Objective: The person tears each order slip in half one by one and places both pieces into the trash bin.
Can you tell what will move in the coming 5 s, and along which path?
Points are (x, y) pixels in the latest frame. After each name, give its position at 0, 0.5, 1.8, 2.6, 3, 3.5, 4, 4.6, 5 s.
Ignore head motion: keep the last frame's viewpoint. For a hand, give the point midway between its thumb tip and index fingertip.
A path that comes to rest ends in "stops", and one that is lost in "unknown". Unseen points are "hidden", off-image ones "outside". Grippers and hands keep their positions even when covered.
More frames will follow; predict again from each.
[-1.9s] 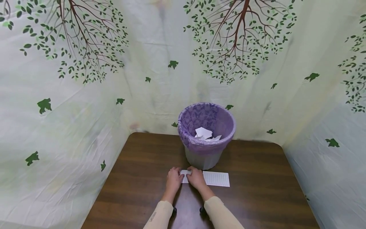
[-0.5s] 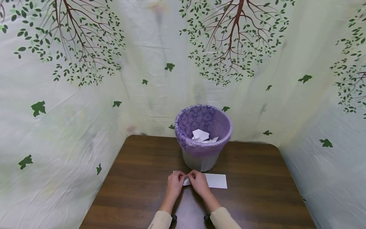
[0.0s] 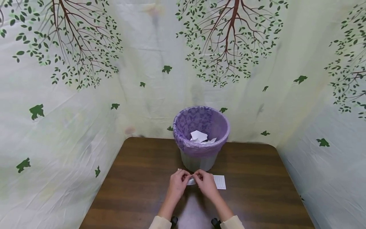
white paper order slip: (192, 180) (196, 179) (201, 177) (202, 178) (202, 178) (203, 177) (205, 177) (204, 174) (204, 171)
left hand: (185, 176) (190, 174) (195, 172) (195, 174) (195, 175) (195, 175) (196, 176) (195, 178) (194, 179)
right hand: (188, 176) (193, 175) (197, 174) (199, 172) (200, 172) (201, 170) (204, 168) (212, 164) (218, 162)

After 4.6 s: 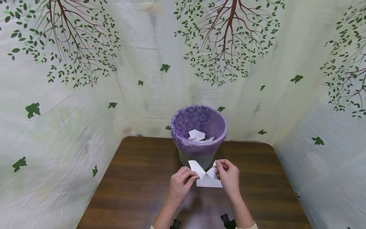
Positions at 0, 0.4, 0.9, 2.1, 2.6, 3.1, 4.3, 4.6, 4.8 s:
white paper order slip: (202, 172) (202, 169) (191, 167) (193, 135) (191, 133) (190, 135) (195, 139) stops
left hand: (193, 176) (192, 177) (188, 173) (187, 142) (188, 138) (187, 138) (188, 143) (187, 149) (188, 152)
right hand: (210, 162) (216, 161) (220, 160) (207, 135) (205, 131) (204, 132) (209, 137) (214, 144) (216, 148)

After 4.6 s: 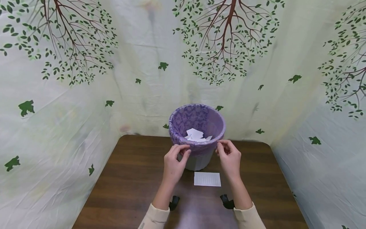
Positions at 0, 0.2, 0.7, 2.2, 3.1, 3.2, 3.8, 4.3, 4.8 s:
left hand: (185, 149) (185, 151) (187, 158) (192, 169) (194, 172) (194, 172) (197, 172) (199, 174) (200, 174)
right hand: (212, 143) (214, 147) (212, 155) (208, 169) (208, 172) stops

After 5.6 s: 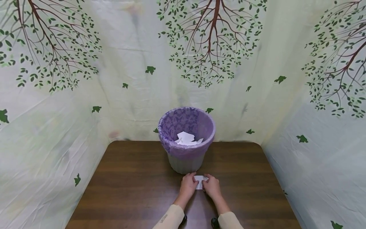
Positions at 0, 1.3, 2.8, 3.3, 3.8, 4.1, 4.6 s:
white paper order slip: (200, 182) (198, 187) (193, 183) (192, 181) (192, 181) (192, 180) (194, 178)
left hand: (192, 177) (190, 182) (186, 180) stops
right hand: (198, 178) (195, 183) (190, 180) (189, 178) (189, 177) (189, 175) (192, 174)

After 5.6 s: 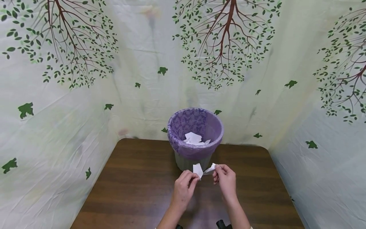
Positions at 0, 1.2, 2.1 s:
white paper order slip: (200, 170) (188, 169) (189, 142)
left hand: (194, 178) (186, 175) (185, 149)
right hand: (209, 167) (222, 162) (213, 142)

